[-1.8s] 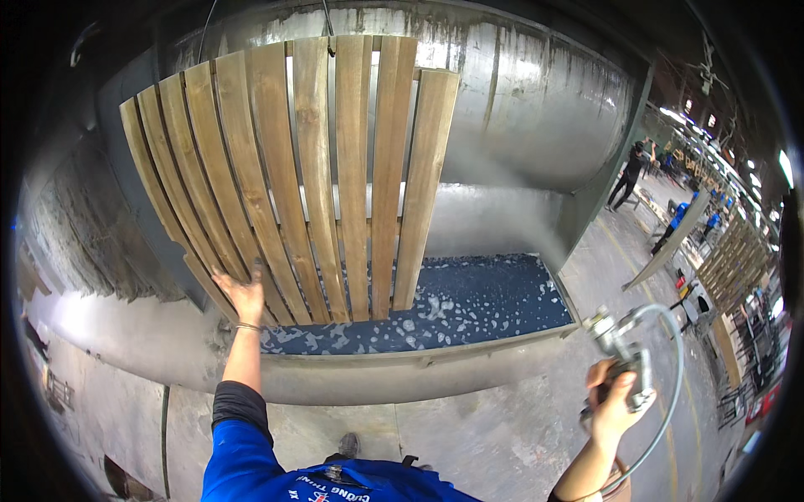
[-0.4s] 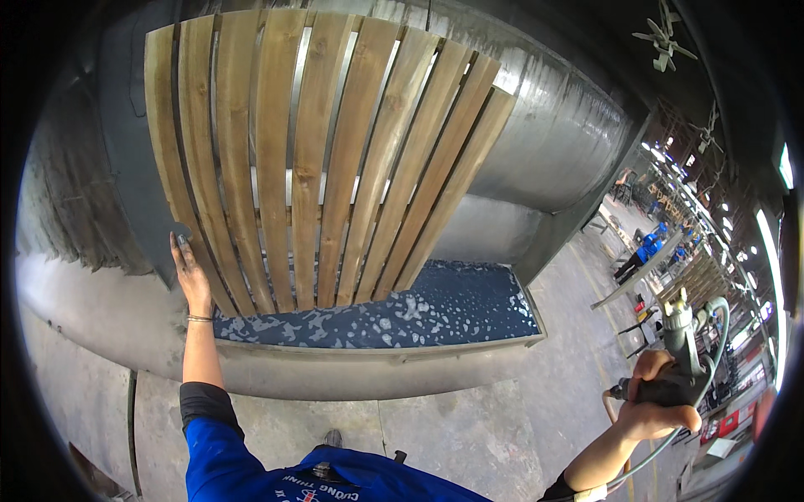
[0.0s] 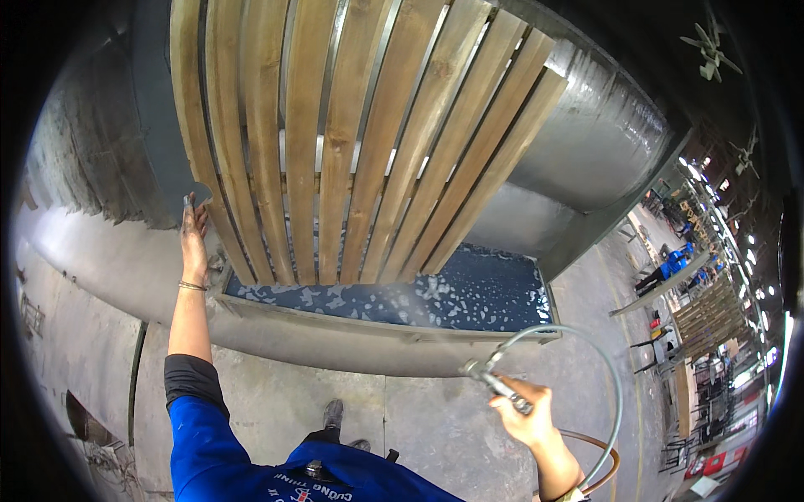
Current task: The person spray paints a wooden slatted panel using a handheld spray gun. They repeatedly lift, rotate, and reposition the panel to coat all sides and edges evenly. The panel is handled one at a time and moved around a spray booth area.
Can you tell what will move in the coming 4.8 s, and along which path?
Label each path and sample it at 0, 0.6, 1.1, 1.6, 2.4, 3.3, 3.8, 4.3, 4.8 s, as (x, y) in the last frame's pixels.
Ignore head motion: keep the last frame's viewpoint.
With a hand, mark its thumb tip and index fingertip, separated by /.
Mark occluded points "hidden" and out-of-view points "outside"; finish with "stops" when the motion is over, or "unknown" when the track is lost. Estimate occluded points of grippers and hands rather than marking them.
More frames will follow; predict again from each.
slatted wooden panel: (345, 144) (326, 136) (306, 130) (305, 137) (284, 160) (333, 184) (308, 180) stops
metal spray gun with hoses: (499, 384) (665, 337) (506, 354) (507, 362) (466, 449) (609, 462) (463, 482) (424, 496) (436, 500)
left hand: (185, 207)/(193, 194) (180, 226)/(187, 211) (182, 261)/(184, 236) (188, 286)/(191, 256) (196, 343)/(194, 284) (313, 354)/(334, 309) (307, 378)/(305, 373) (361, 408)/(364, 406) (396, 413)/(390, 425)
right hand: (486, 403)/(501, 375) (671, 420)/(629, 358) (511, 390)/(507, 347) (511, 419)/(512, 346) (490, 501)/(477, 430) outside/(595, 466) (474, 481)/(459, 492) outside/(422, 501) outside

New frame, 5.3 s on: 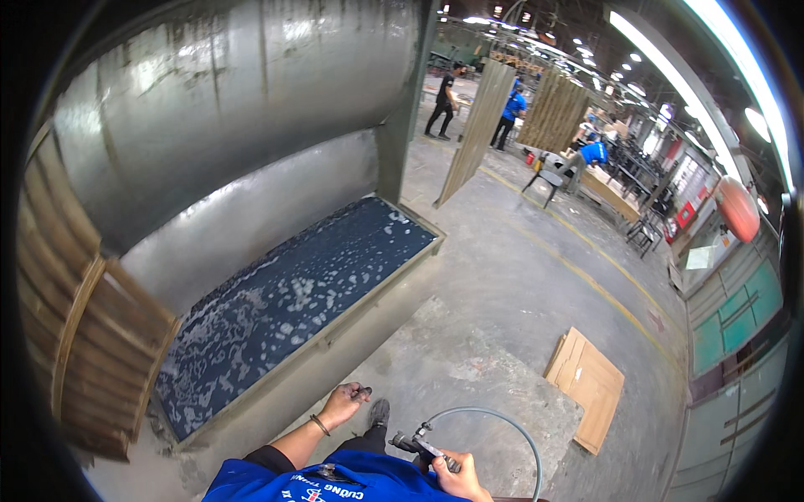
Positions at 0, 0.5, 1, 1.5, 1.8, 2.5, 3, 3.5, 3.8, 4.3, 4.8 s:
slatted wooden panel: (479, 132) (479, 132) (479, 132) (479, 132) (479, 132) (479, 132) (472, 114) (484, 109) (477, 117) (486, 122) (497, 135)
metal spray gun with hoses: (421, 448) (441, 366) (477, 323) (526, 264) (536, 259) (512, 302) (501, 300) (500, 297) (498, 301) (512, 322) (543, 347)
left hand: (368, 391)/(366, 398) (391, 323)/(391, 326) (419, 297)/(421, 300) (473, 250)/(470, 254) (474, 256)/(477, 258) (414, 182)/(411, 181) (422, 180)/(421, 181) (473, 197)/(458, 182) (471, 207)/(463, 201) stops
right hand: (434, 455)/(430, 469) (449, 371)/(443, 375) (484, 324)/(475, 335) (532, 262)/(523, 275) (541, 255)/(533, 270) (514, 291)/(513, 311) (502, 292)/(504, 314) (497, 292)/(497, 300) (497, 295)/(498, 310) (512, 317)/(513, 332) (543, 340)/(542, 357)

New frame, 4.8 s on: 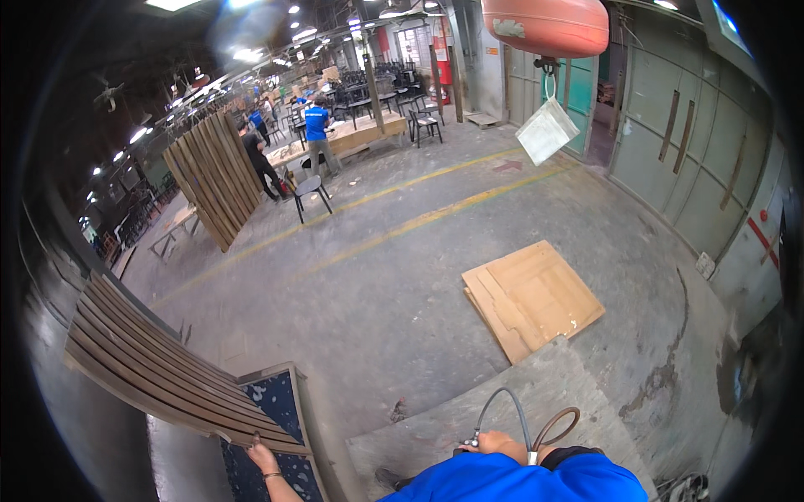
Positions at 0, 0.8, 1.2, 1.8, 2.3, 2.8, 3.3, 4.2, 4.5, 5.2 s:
slatted wooden panel: (163, 374) (164, 381) (158, 386) (156, 388) (155, 390) (154, 394) (154, 397) (149, 397) stops
metal spray gun with hoses: (470, 446) (487, 440) (490, 437) (489, 435) (490, 434) (488, 433) (490, 430) (487, 428) stops
left hand: (255, 432)/(247, 429) (263, 443)/(256, 440) (263, 447)/(256, 444) (262, 449)/(253, 446) (264, 449)/(257, 447) (265, 452)/(254, 449) stops
right hand: (462, 448)/(480, 445) (480, 443)/(499, 438) (482, 439)/(504, 436) (484, 438)/(506, 435) (484, 437)/(505, 433) (483, 435)/(503, 431) (483, 433)/(504, 429) (481, 431)/(502, 426) stops

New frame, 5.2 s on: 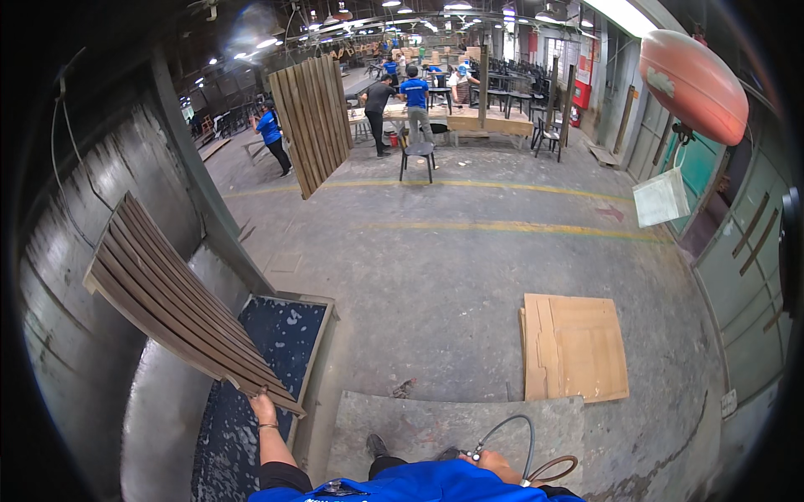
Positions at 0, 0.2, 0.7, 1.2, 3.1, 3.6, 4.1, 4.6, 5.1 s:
slatted wooden panel: (176, 305) (176, 305) (173, 308) (172, 310) (173, 344) (171, 336) (168, 339) (169, 358) (164, 363)
left hand: (264, 386)/(252, 380) (265, 387)/(252, 381) (266, 385)/(256, 380) (265, 386)/(253, 379) (263, 387)/(237, 387) (264, 385)/(239, 386) (265, 388)/(238, 387) (259, 393)/(237, 395) (257, 400)/(236, 403)

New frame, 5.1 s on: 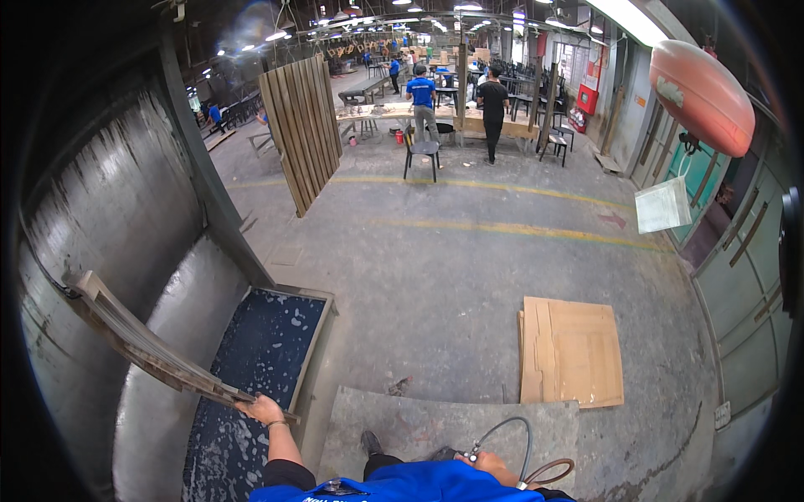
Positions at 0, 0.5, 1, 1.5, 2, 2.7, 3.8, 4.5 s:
slatted wooden panel: (163, 358) (162, 361) (162, 366) (158, 372) (153, 370) (160, 380) (164, 414) (153, 398)
metal spray gun with hoses: (464, 457) (463, 457) (462, 459) (463, 458) (462, 452) (445, 443) hidden hidden
left hand: (254, 397)/(233, 398) (255, 397)/(233, 400) (254, 398)/(234, 401) (250, 403)/(230, 408) (245, 399)/(227, 406) (241, 392)/(223, 398) (256, 430)/(235, 433) (243, 424)/(230, 426)
right hand: (458, 457)/(476, 463) (457, 459)/(474, 464) (456, 461)/(476, 467) (457, 459)/(476, 465) (456, 453)/(476, 458) (441, 434)/(459, 454) (471, 409)/(486, 426) (474, 405)/(486, 426)

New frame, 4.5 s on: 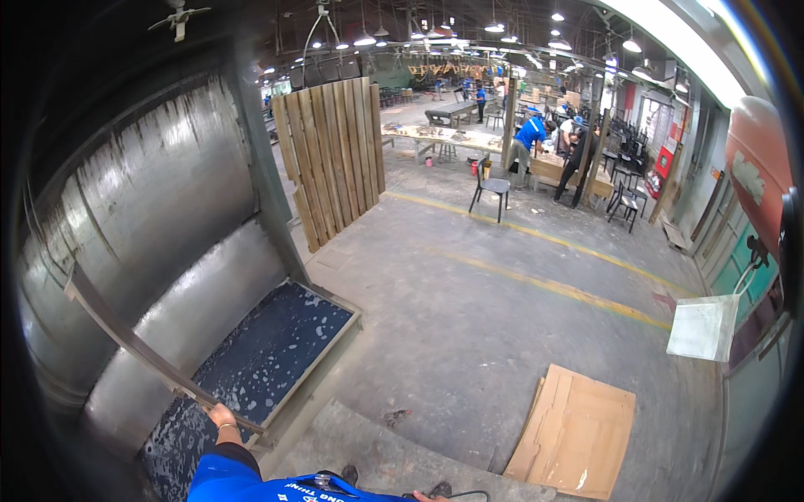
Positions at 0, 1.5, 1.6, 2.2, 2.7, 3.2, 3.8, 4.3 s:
slatted wooden panel: (148, 355) (141, 403) (145, 416) (254, 460) (247, 462) (250, 458) (196, 438) (142, 426)
metal spray gun with hoses: hidden (464, 467) (462, 465) (443, 477) (447, 479) (450, 481) (467, 499) outside
left hand: (214, 403)/(204, 400) (225, 454)/(208, 454) (233, 465)/(218, 463) (212, 465)/(206, 444) (189, 451)/(183, 419) (195, 438)/(187, 420) (187, 439)/(210, 444) (174, 448)/(187, 449)
right hand: (405, 475)/(415, 494) (463, 457)/(463, 468) (461, 460)/(457, 464) (458, 474)/(438, 482) (465, 468)/(442, 482) (470, 468)/(444, 482) (489, 492)/(463, 496) outside

